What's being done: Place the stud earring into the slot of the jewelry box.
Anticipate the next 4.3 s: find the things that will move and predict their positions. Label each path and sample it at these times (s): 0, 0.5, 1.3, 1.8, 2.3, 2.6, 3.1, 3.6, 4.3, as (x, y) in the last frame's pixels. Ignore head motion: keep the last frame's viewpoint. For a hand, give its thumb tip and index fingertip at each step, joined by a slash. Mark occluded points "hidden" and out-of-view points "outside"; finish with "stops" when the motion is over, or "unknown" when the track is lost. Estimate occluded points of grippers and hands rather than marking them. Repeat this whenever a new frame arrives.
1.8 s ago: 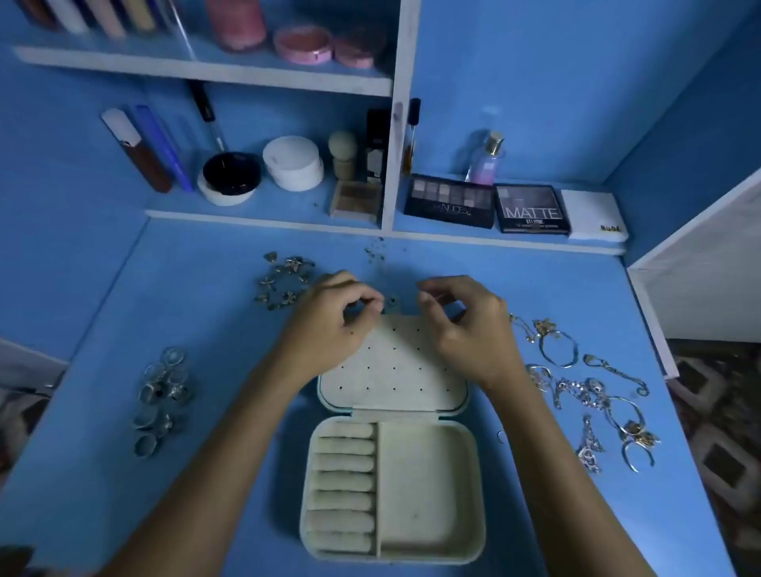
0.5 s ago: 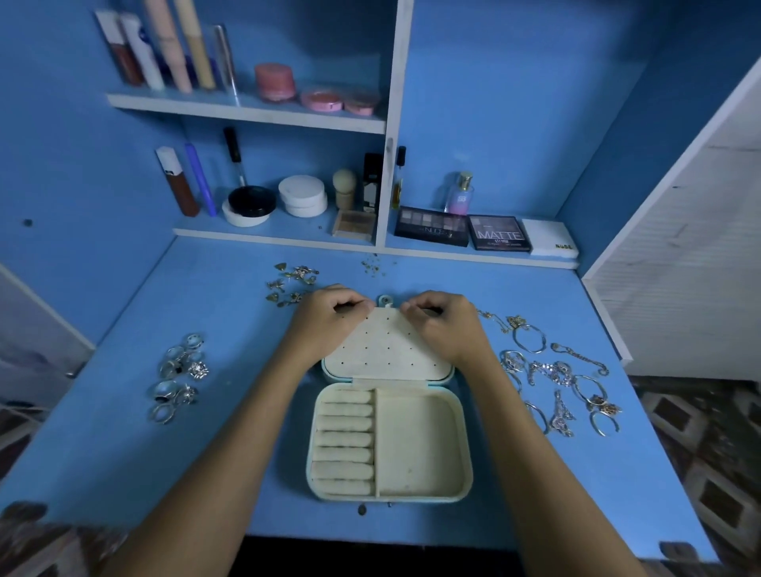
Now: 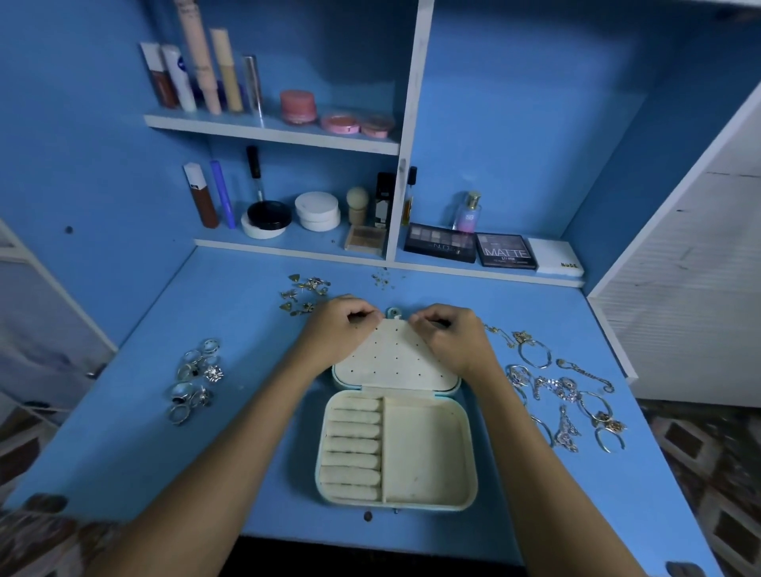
green and gold stud earring: hidden hidden hidden (296, 276) (342, 318) (347, 325) (351, 327) (352, 328) hidden
left hand: (378, 314)/(382, 318) (307, 274)/(311, 273) (300, 288)/(304, 284) (317, 275)/(321, 267) (342, 328)/(350, 309) (348, 334)/(353, 313) (357, 334)/(356, 320) (362, 334)/(360, 321) (357, 324)/(358, 316)

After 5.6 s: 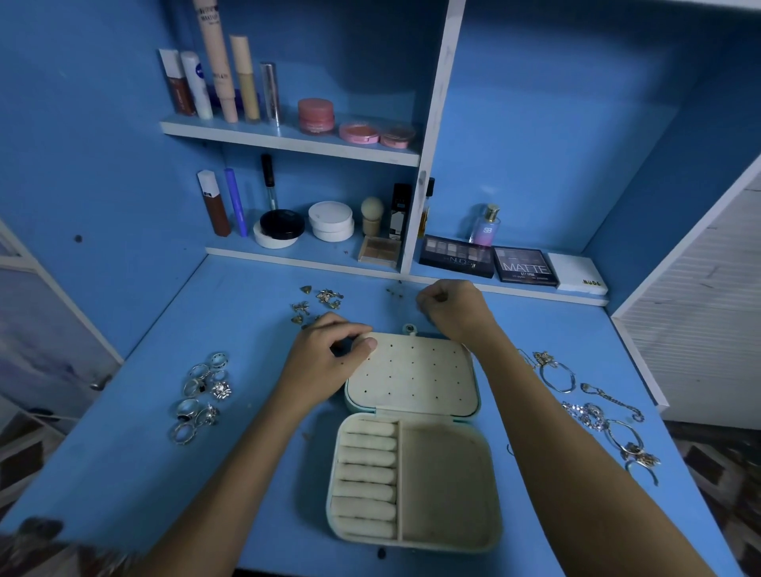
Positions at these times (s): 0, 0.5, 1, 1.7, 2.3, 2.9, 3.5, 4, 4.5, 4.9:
perforated cream earring panel of jewelry box: (411, 374) (413, 368) (425, 393) (425, 445) (425, 455) (423, 462) (422, 463) (424, 468) stops
tiny earring back: hidden hidden hidden (389, 400) (363, 439) (354, 450) hidden hidden hidden hidden
left hand: (370, 341)/(372, 330) (371, 334)/(375, 319) (370, 380)/(368, 363) (352, 456)/(349, 439) (349, 454)/(347, 439) (350, 464)/(326, 458) (349, 461)/(328, 454) (348, 462)/(328, 453) (347, 460)/(326, 456) (351, 461)/(335, 448)
right hand: (424, 298)/(418, 302) (452, 308)/(451, 307) (450, 322)/(447, 320) (395, 401)/(389, 400) (368, 437)/(363, 426) (361, 446)/(360, 434) (356, 450)/(355, 439) (350, 453)/(349, 439) (341, 462)/(351, 445) (358, 449)/(370, 436)

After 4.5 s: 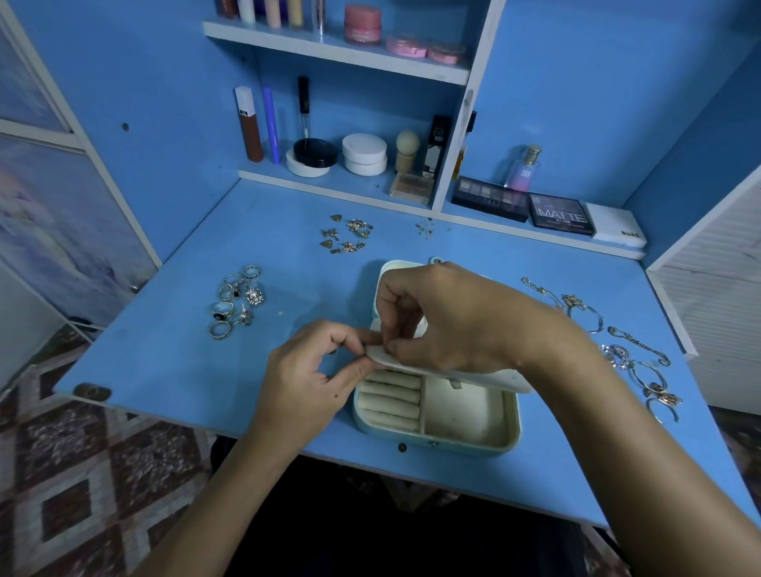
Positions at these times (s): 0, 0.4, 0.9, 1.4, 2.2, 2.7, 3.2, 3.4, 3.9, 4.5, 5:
perforated cream earring panel of jewelry box: (449, 374) (450, 370) (458, 305) (444, 289) (438, 295) stops
green and gold stud earring: hidden hidden hidden hidden hidden hidden hidden hidden (389, 209) (416, 245) (420, 259)
left hand: (379, 354)/(359, 348) (383, 353)/(368, 341) (402, 289)/(386, 276) (401, 255)/(394, 251) (382, 243)/(384, 237) (369, 226)/(363, 229) (367, 230)/(363, 231) (365, 225)/(367, 218) (394, 217)/(401, 206) (418, 256)/(429, 236) (422, 270)/(432, 250)
right hand: (375, 348)/(387, 331) (391, 340)/(406, 324) (521, 228)/(510, 249) (487, 251)/(482, 256) (483, 267)/(480, 257) stops

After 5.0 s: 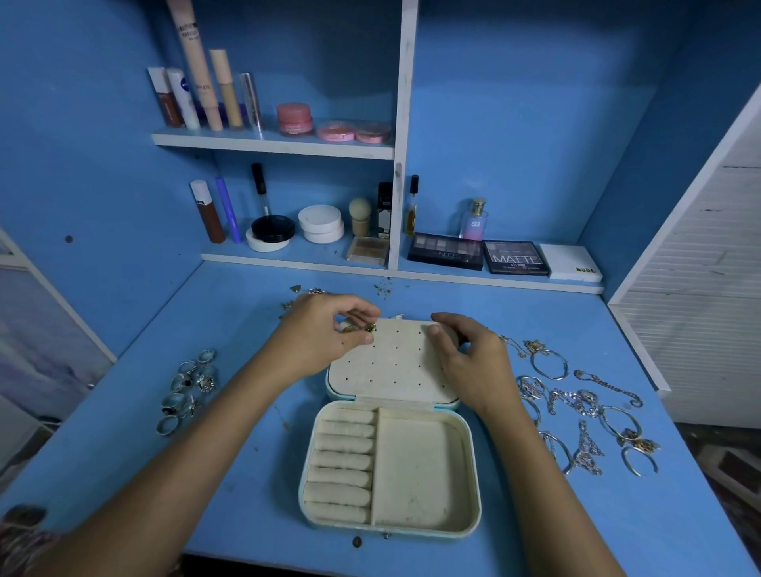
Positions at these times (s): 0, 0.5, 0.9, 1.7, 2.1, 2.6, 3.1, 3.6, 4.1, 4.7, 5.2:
perforated cream earring panel of jewelry box: (392, 360) (392, 360) (392, 360) (395, 361) (396, 361) (395, 361) (393, 360) (394, 358) (393, 352) (395, 394) (394, 424)
green and gold stud earring: (350, 332) (350, 332) (350, 332) (350, 332) (350, 332) (350, 332) (350, 332) (350, 332) (344, 324) (329, 388) hidden
green and gold stud earring: (369, 326) (370, 329) (374, 333) (376, 335) (375, 335) (376, 335) (374, 335) (374, 333) (372, 326) (363, 390) hidden
left hand: (371, 336)/(379, 315) (372, 341)/(380, 320) (375, 339)/(385, 314) (373, 329)/(364, 323) (373, 330)/(364, 322) (373, 330)/(363, 323) (372, 331)/(365, 326) (372, 329)/(364, 321) (371, 322)/(361, 308) (355, 388)/(342, 376) (351, 431)/(336, 419)
right hand: (433, 325)/(431, 315) (433, 325)/(431, 315) (433, 325)/(431, 314) (431, 326)/(429, 320) (427, 298)/(427, 312) (390, 296)/(400, 305) (393, 294)/(393, 304) (417, 292)/(411, 299) (458, 279)/(449, 278) (437, 300)/(424, 296) (405, 363)/(391, 361)

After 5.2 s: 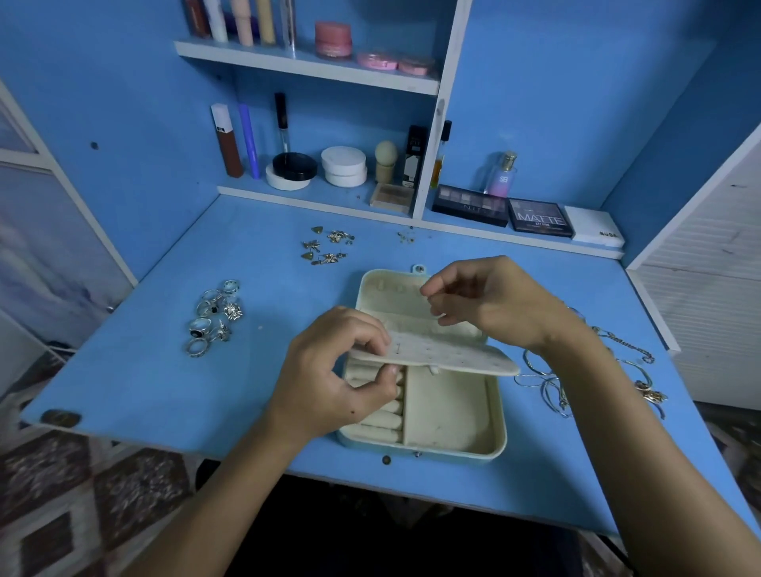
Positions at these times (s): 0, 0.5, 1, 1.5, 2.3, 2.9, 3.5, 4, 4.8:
perforated cream earring panel of jewelry box: (434, 353) (435, 356) (432, 358) (432, 358) (432, 360) (431, 363) (431, 367) (431, 366) (435, 320)
tiny earring back: (428, 299) (403, 326) (400, 342) hidden hidden hidden hidden hidden hidden
left hand: (391, 358)/(379, 344) (393, 356)/(379, 342) (391, 360)/(365, 336) (391, 360)/(365, 336) (393, 361)/(367, 338) (393, 361)/(367, 336) (393, 363)/(366, 333) (393, 365)/(364, 329) (400, 314)/(376, 291)
right hand: (438, 303)/(426, 300) (416, 324)/(418, 307) (409, 337)/(410, 319) (403, 338)/(403, 322) (398, 347)/(397, 330) (401, 347)/(397, 330) (396, 351)/(395, 332) (401, 349)/(400, 329) (450, 261)/(453, 271)

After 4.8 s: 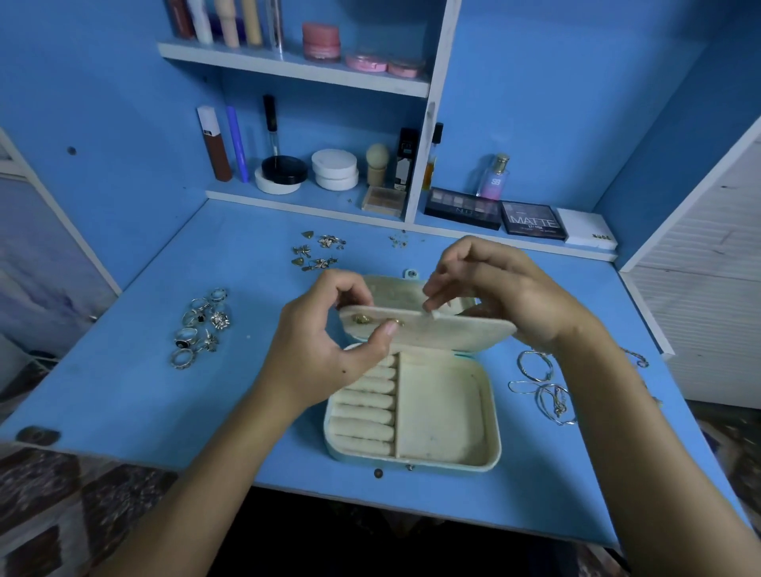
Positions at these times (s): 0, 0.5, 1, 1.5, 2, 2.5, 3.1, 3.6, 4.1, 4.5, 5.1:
perforated cream earring panel of jewelry box: (427, 328) (421, 299) (413, 308) stops
green and gold stud earring: (361, 319) (370, 269) (370, 280) (370, 280) (370, 280) (370, 280) (370, 280) (370, 280) (370, 280) hidden hidden
green and gold stud earring: (396, 322) (396, 272) (393, 282) stops
small metallic stud earring: (308, 234) (308, 234) (308, 234) (308, 234) (308, 234) (309, 232) (320, 206) (372, 211) (405, 235) (412, 246) (417, 277)
left hand: (390, 322)/(365, 299) (396, 276)/(378, 249) (389, 288)/(374, 255) (349, 235)/(349, 226) (301, 226)/(304, 229) (309, 237)/(310, 236) (315, 214)/(316, 208) (370, 219)/(369, 211) (393, 243)/(409, 226) (412, 261)/(420, 239) (419, 284)/(423, 271)
right hand: (441, 267)/(444, 277) (505, 242)/(472, 275) (466, 281)/(467, 274) (466, 283)/(465, 277) stops

